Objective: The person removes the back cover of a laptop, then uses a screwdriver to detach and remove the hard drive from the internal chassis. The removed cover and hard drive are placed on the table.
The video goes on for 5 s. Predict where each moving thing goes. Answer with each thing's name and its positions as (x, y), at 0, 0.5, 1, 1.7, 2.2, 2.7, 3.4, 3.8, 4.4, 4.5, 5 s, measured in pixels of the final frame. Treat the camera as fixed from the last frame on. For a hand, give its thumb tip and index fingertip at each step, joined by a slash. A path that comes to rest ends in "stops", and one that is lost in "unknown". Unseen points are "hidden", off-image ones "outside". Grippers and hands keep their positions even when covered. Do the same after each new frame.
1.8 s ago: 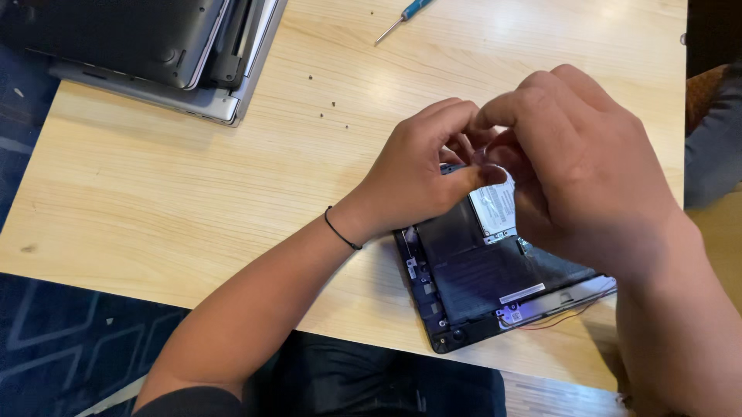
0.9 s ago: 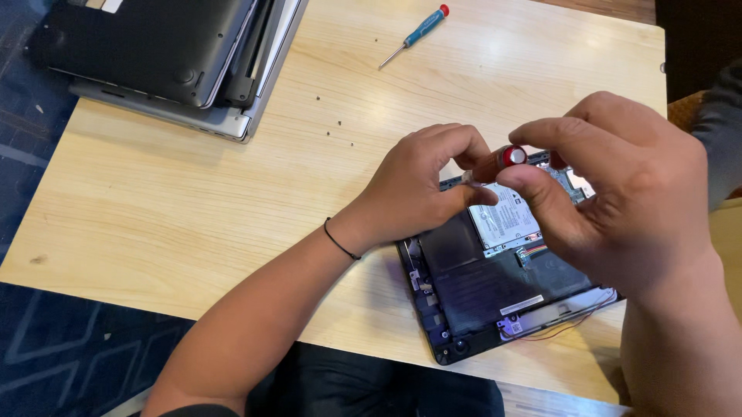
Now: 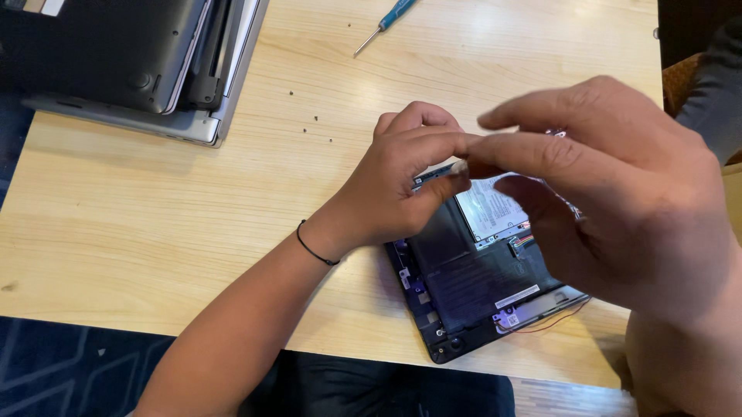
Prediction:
red screwdriver: (461, 168) (464, 172) (459, 173) (489, 132) (580, 194) (635, 343) (589, 366) (591, 364) (557, 322) (545, 311) (528, 294)
opened laptop chassis: (501, 249) (501, 249) (501, 249) (501, 249) (501, 249) (501, 249) (511, 245) (507, 240) (494, 219) (491, 216) (488, 212)
left hand: (465, 180)/(491, 149) (468, 187)/(478, 163) (476, 192)/(464, 165) (355, 109)/(366, 121) (334, 116)/(340, 132) (436, 209)/(441, 200) (469, 310)/(479, 310) (483, 351)/(489, 318) (445, 306)/(464, 281) (437, 298)/(458, 272) (433, 294)/(458, 268)
right hand: (508, 160)/(470, 142) (482, 196)/(463, 144) (512, 178)/(456, 152) (508, 129)/(524, 109) (615, 201)/(610, 170) (685, 343)/(671, 339) (640, 381)/(606, 361) (645, 382)/(608, 351) (592, 330)/(577, 312) (587, 316)/(564, 310) (591, 283)/(548, 294)

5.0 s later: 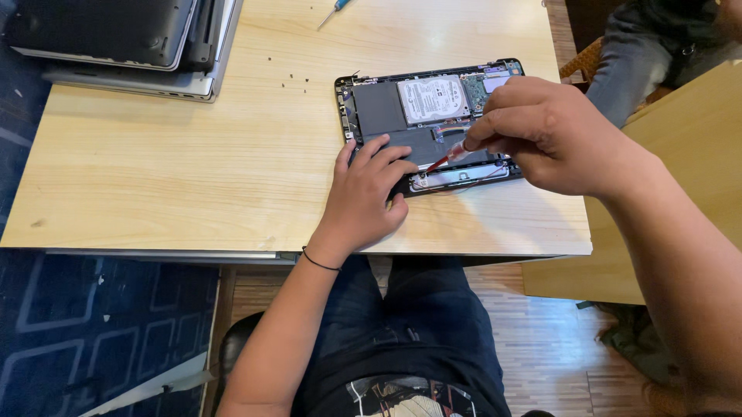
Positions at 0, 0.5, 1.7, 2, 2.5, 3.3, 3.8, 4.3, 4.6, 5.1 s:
red screwdriver: (457, 152) (463, 152) (452, 161) (450, 161) (446, 157) (438, 155) (446, 143) (452, 133) (452, 139) (443, 144)
left hand: (398, 196)/(415, 172) (397, 196)/(421, 171) (401, 196)/(420, 178) (398, 196)/(420, 176) (397, 195)/(417, 170) (448, 140)/(435, 163) (455, 142)/(461, 131) (450, 148)/(449, 147) (448, 142)/(468, 134) (463, 153)/(436, 147)
right hand: (495, 133)/(468, 147) (492, 140)/(475, 145) (473, 154)/(465, 150) (480, 153)/(461, 151) (459, 142)/(472, 138) (468, 135)/(455, 129) (500, 146)/(463, 140) (472, 106)/(471, 110) (479, 117)/(473, 125) (457, 126)/(465, 128)

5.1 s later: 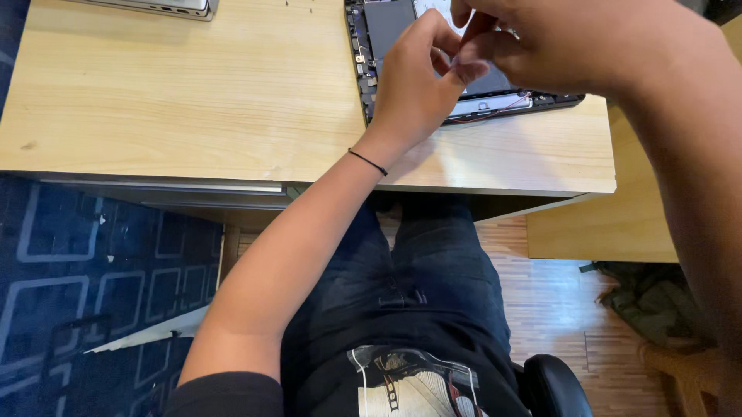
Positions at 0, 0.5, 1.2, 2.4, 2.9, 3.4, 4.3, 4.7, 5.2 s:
red screwdriver: (466, 52) (477, 44) (474, 42) outside outside outside outside outside outside
black L-shaped battery: (388, 25) (388, 25) (388, 25) (388, 25) (388, 25) (388, 25) (433, 26) (445, 8) (444, 19)
left hand: (488, 62)/(459, 55) (495, 63)/(477, 55) (470, 68)/(482, 48) (324, 16)/outside outside (292, 17)/(284, 15) (389, 79)/(387, 13) (385, 30)/outside outside

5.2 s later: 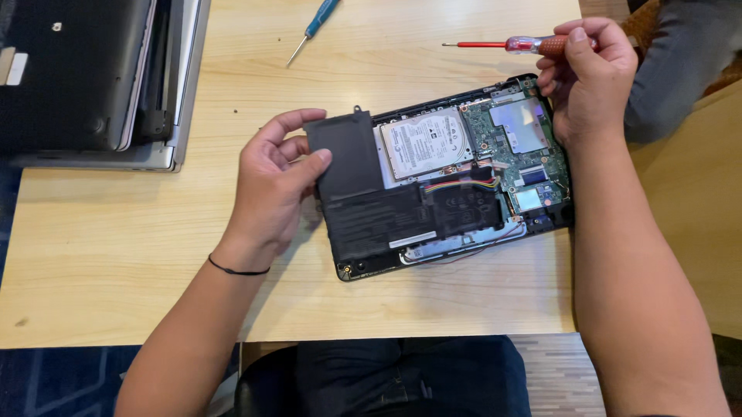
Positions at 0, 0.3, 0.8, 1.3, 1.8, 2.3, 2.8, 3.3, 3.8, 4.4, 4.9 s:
red screwdriver: (525, 45) (521, 45) (520, 45) (523, 44) (519, 46) (516, 50) stops
black L-shaped battery: (388, 208) (314, 150) (239, 108) (197, 170) (154, 279) (162, 259) (171, 259) stops
left hand: (330, 156)/(319, 118) (230, 122)/(215, 90) (161, 112)/(132, 81) (89, 169)/(67, 145) (62, 249)/(49, 225) (83, 233)/(71, 204) (327, 194)/(328, 156) (421, 181)/(421, 130) (421, 179)/(425, 133) (419, 180)/(417, 141) (415, 182)/(412, 144)

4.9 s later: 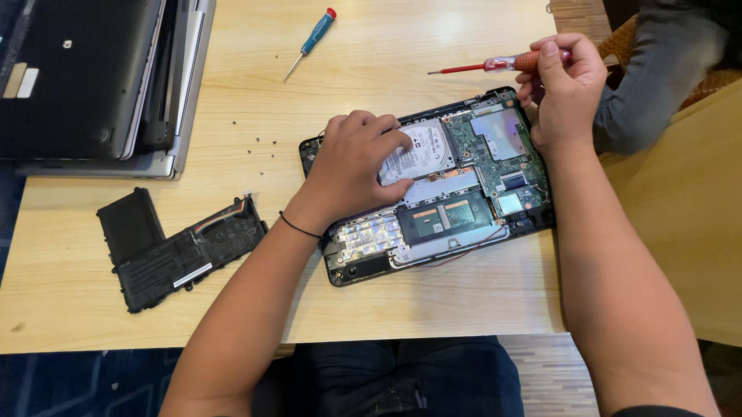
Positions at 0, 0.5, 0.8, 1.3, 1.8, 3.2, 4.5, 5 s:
red screwdriver: (501, 65) (502, 63) (503, 60) (503, 56) (479, 85) (450, 95) (452, 103) (433, 125)
silver hard drive: (415, 151) (396, 127) (379, 103) (378, 155) (351, 133) (324, 118) (325, 125) (303, 132)
left hand: (407, 185)/(403, 149) (389, 157)/(380, 129) (354, 121)/(369, 96) (370, 151)/(388, 97) (341, 107)/(343, 92) (324, 93)/(313, 60) (326, 105)/(310, 83) (306, 106)/(292, 93)
right hand: (546, 43)/(540, 47) (549, 41)/(542, 48) (552, 38)/(542, 49) (557, 36)/(545, 46) (539, 81)/(540, 69) (485, 87)/(477, 96) (495, 80)/(469, 93) (455, 114)/(452, 146)

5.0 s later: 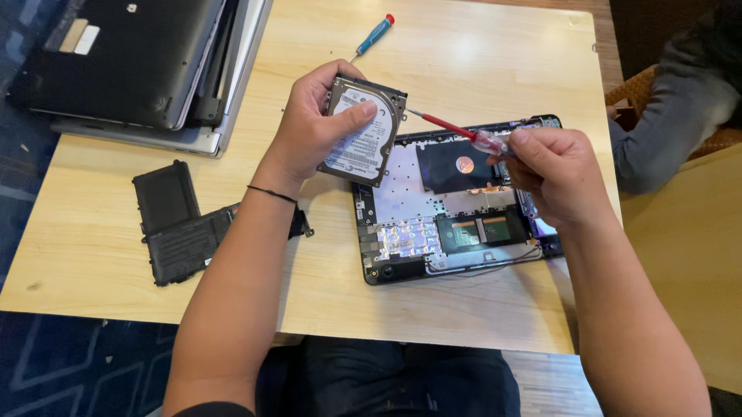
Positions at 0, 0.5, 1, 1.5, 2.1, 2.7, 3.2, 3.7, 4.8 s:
red screwdriver: (489, 142) (493, 140) (508, 133) (512, 139) (546, 115) (537, 104) (582, 126) (577, 96) (481, 130)
silver hard drive: (363, 131) (362, 136) (375, 136) (384, 143) (432, 162) (398, 103) (439, 137) (418, 154) (405, 175)
left hand: (376, 107)/(362, 91) (376, 114)/(367, 98) (381, 111)/(376, 92) (399, 121)/(391, 103) (433, 148)/(409, 145) (378, 96)/(376, 67) (421, 136)/(419, 127) (396, 165)/(380, 162) (402, 175)/(416, 166)
right hand: (514, 135)/(504, 165) (507, 151)/(504, 138) (512, 151)/(512, 126) (529, 134)/(530, 140) (573, 121)/(599, 109) (554, 110)/(579, 101) (630, 102)/(661, 86) (611, 76)/(598, 66) (473, 114)/(522, 84)

